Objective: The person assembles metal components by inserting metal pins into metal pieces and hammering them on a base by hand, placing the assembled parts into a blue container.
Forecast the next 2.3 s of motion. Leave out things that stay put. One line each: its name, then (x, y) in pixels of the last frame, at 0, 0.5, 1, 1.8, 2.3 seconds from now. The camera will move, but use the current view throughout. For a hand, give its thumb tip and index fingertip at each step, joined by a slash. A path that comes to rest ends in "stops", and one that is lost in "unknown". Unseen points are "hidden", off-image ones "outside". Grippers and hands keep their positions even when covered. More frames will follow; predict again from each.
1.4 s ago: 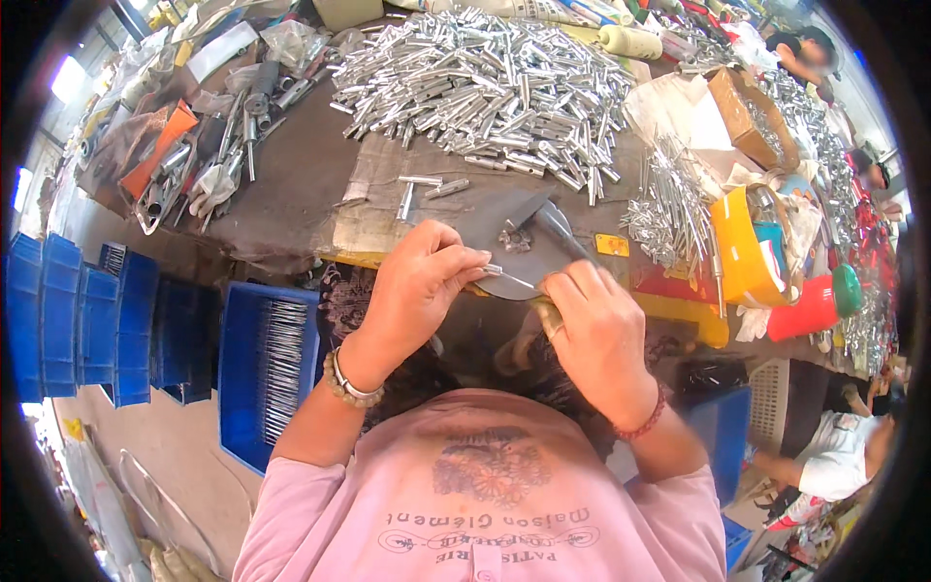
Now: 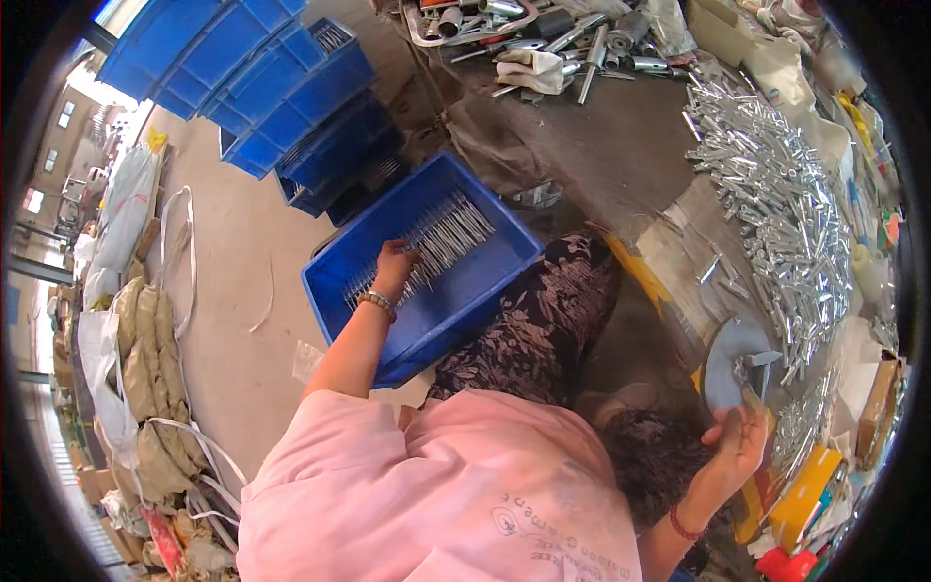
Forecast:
short silver metal tube: (708, 269) (708, 269) (708, 269) (703, 334) (713, 353)
left hand: (418, 253)/(407, 242) (416, 232)/(401, 223) (669, 253)/(684, 218) (691, 334)/(701, 318) (698, 351)/(711, 344)
right hand: (734, 411)/(744, 393) (728, 414)/(736, 399) (698, 409)/(711, 393) (786, 460)/(803, 447) (790, 452)/(802, 439)

